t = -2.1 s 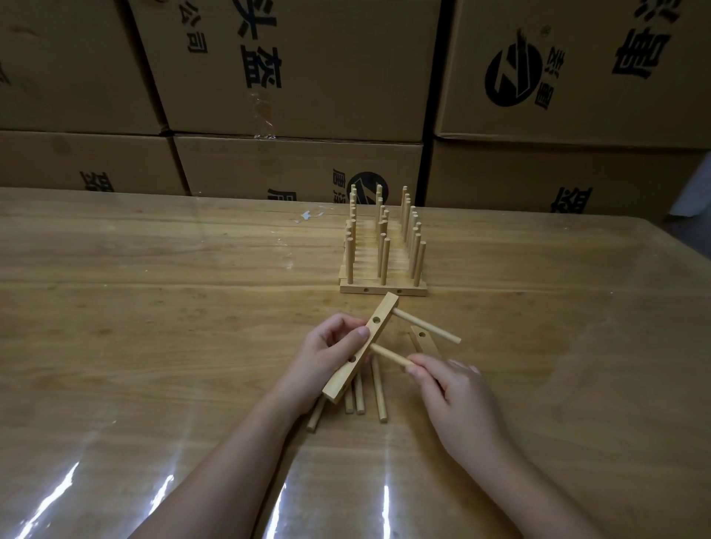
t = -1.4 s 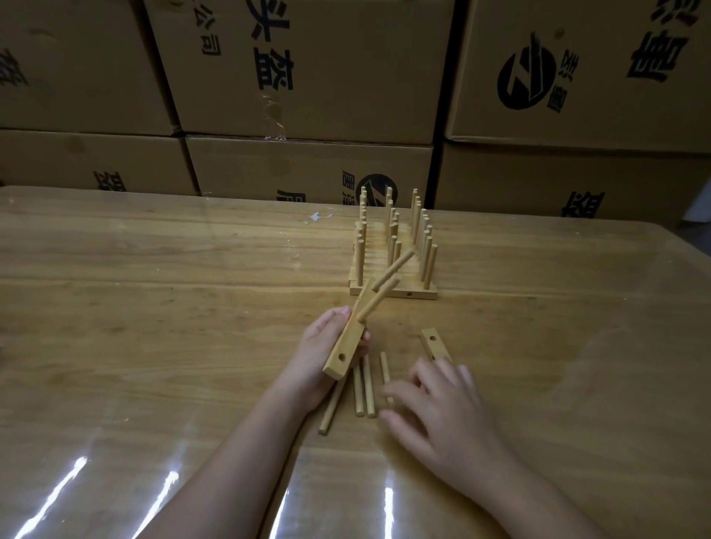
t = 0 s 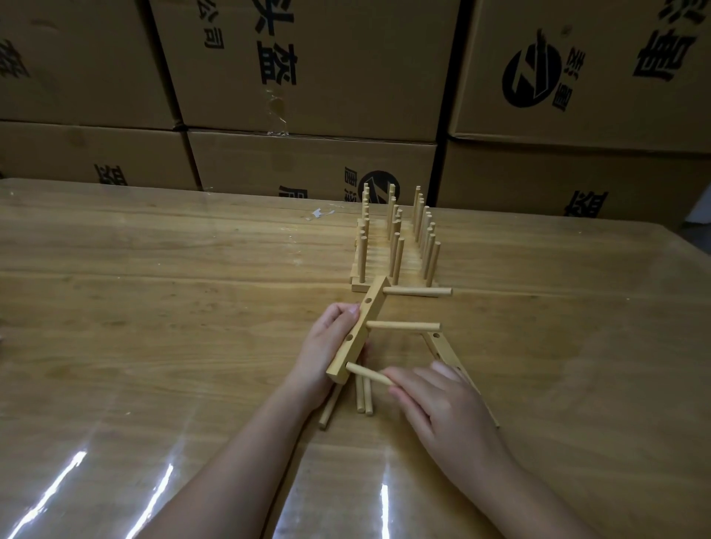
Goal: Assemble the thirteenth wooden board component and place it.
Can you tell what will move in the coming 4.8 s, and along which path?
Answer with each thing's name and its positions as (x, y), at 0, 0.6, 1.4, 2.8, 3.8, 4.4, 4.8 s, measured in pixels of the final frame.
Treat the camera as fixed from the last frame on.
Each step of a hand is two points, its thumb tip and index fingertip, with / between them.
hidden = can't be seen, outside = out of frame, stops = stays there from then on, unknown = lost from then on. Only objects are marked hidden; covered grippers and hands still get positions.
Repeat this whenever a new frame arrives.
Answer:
wooden bar with holes: (358, 329) (362, 331) (366, 326) (399, 294) stops
wooden dowel: (403, 326) (408, 337) (400, 293) (393, 258) (397, 268) stops
wooden dowel: (380, 378) (384, 382) (430, 336) (435, 255) (435, 271) stops
left hand: (360, 310)/(369, 316) (359, 313)/(367, 317) (366, 319)/(367, 297) (360, 302)/(354, 288) (363, 295)/(353, 284) (369, 291)/(359, 278) (367, 290)/(358, 278)
right hand: (393, 381)/(381, 377) (392, 384)/(379, 382) (442, 344)/(459, 312) (471, 331)/(471, 313) (437, 365)/(437, 344) stops

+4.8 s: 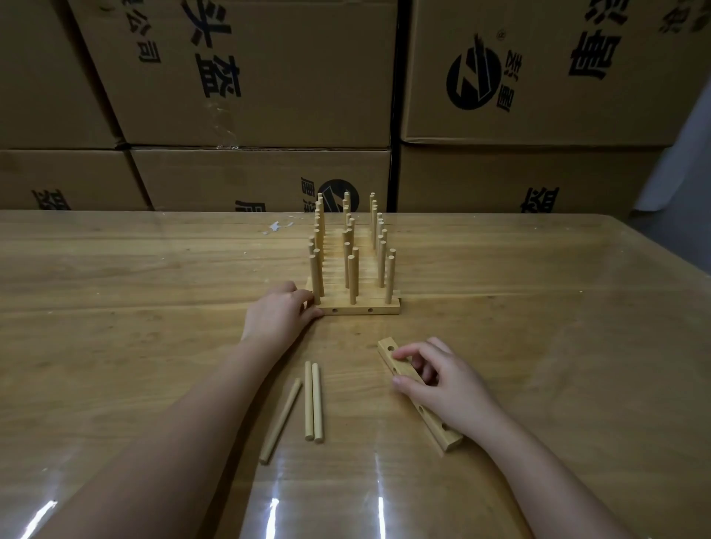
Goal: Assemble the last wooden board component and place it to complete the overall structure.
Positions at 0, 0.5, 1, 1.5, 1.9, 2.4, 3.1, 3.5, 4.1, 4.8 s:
wooden bar with holes: (419, 395) (423, 369) (396, 370) (331, 352) (325, 350) (343, 362) (347, 370) (345, 371) (348, 374) (351, 375)
wooden dowel: (308, 400) (308, 400) (308, 400) (308, 400) (308, 400) (378, 401) (394, 347) (398, 343) (402, 346) (405, 352)
left hand: (321, 304)/(312, 292) (302, 323)/(309, 320) (387, 333)/(394, 326) (326, 327)/(350, 332) (318, 324)/(338, 313) (344, 334)/(358, 326) (353, 344)/(370, 332) (354, 349)/(370, 333) (361, 353)/(373, 333) (363, 362)/(376, 335)
right hand: (391, 379)/(389, 356) (412, 346)/(419, 322) (398, 350)/(407, 325) (370, 373)/(372, 333) (366, 391)/(358, 388) (363, 398)/(368, 355) (397, 354)/(390, 354) (405, 354)/(397, 333) (412, 364)/(406, 341) (413, 358)/(402, 347)

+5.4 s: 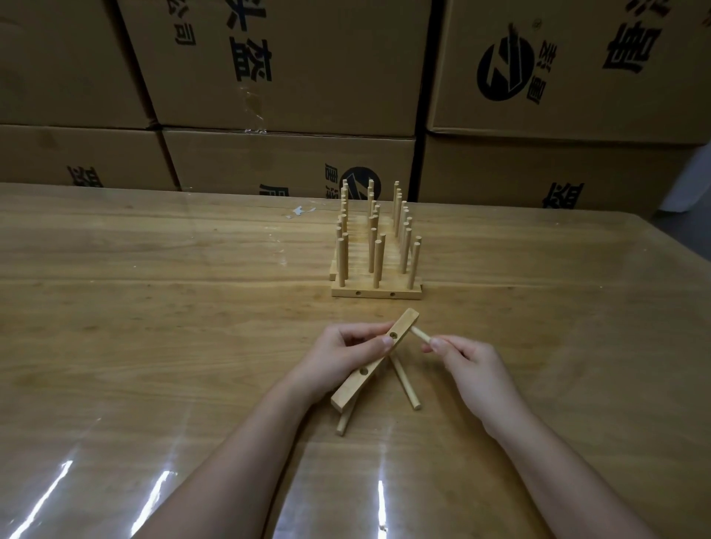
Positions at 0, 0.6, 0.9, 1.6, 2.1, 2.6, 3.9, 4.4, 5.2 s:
wooden bar with holes: (375, 359) (360, 341) (344, 324) (352, 334) (350, 341) (350, 342) (349, 338) (354, 342) (354, 346)
wooden dowel: (428, 339) (419, 320) (389, 272) (409, 290) (410, 309) (411, 307) (402, 284) (412, 295) (417, 322)
wooden dowel: (404, 379) (404, 379) (404, 379) (391, 342) (392, 346) (393, 347) (392, 344) (402, 354) (397, 360)
left hand: (391, 341)/(403, 321) (378, 317)/(381, 298) (349, 297)/(354, 287) (365, 303)/(374, 298) (361, 308)/(372, 307) (362, 309)/(373, 311) (359, 303)/(375, 304) (366, 309)/(381, 307) (367, 314)/(378, 313)
right hand: (431, 336)/(417, 349) (447, 325)/(444, 313) (381, 388)/(404, 368) (399, 352)/(389, 341) (402, 357)/(393, 342) (402, 357)/(394, 345) (397, 356)/(396, 347) (392, 353)/(385, 343) (392, 363)/(377, 346)

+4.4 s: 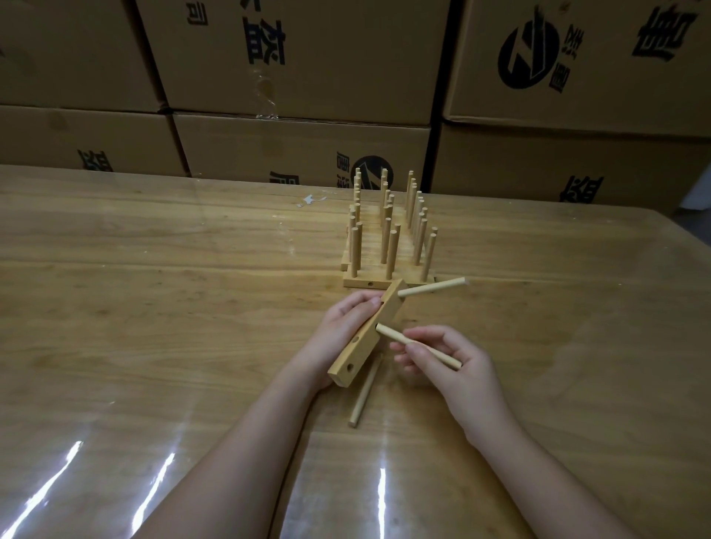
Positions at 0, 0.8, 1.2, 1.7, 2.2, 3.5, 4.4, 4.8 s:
wooden bar with holes: (368, 333) (367, 338) (370, 337) (374, 336) (355, 319) (346, 311) (350, 315) (354, 317)
wooden dowel: (432, 287) (435, 314) (437, 315) (440, 314) (409, 271) (389, 255) (404, 277) (410, 280)
wooden dowel: (419, 347) (413, 352) (416, 352) (419, 352) (401, 304) (382, 297) (394, 319) (398, 324)
wooden dowel: (366, 389) (366, 389) (366, 389) (366, 389) (366, 389) (375, 361) (376, 367) (379, 372)
left hand: (380, 300)/(396, 299) (381, 305)/(392, 304) (382, 305)/(395, 302) (387, 304)/(399, 298) (361, 287)/(374, 290) (348, 282)/(363, 289) (353, 282)/(375, 294) (355, 283)/(379, 296)
right hand: (408, 346)/(401, 335) (406, 356)/(393, 337) (408, 351)/(395, 341) (409, 352)/(398, 344) (449, 325)/(421, 326) (389, 366)/(372, 352) (385, 373)/(374, 368) (385, 369)/(373, 363)

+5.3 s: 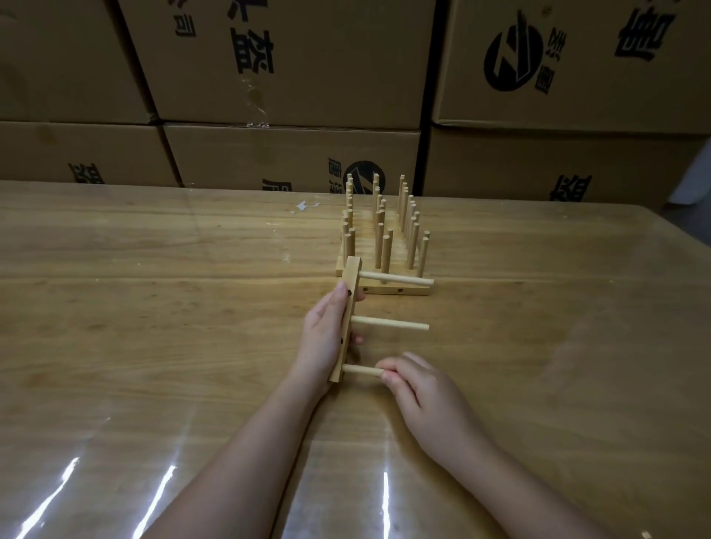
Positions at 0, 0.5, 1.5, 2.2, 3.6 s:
wooden bar with holes: (345, 319) (379, 325) (397, 342) (397, 341) (384, 297)
wooden dowel: (397, 278) (385, 259) (353, 308) (355, 308) (346, 265)
wooden dowel: (390, 322) (414, 296) (398, 311) (398, 309) (384, 266)
wooden dowel: (375, 371) (445, 335) (442, 314) (443, 313) (421, 268)
left hand: (343, 282)/(371, 298) (367, 308)/(355, 287) (359, 324)/(360, 310) (358, 318)/(362, 310) (362, 295)/(343, 299)
right hand: (382, 368)/(370, 366) (446, 326)/(457, 301) (432, 332)/(435, 314) (441, 330)/(432, 320) (457, 323)/(446, 315)

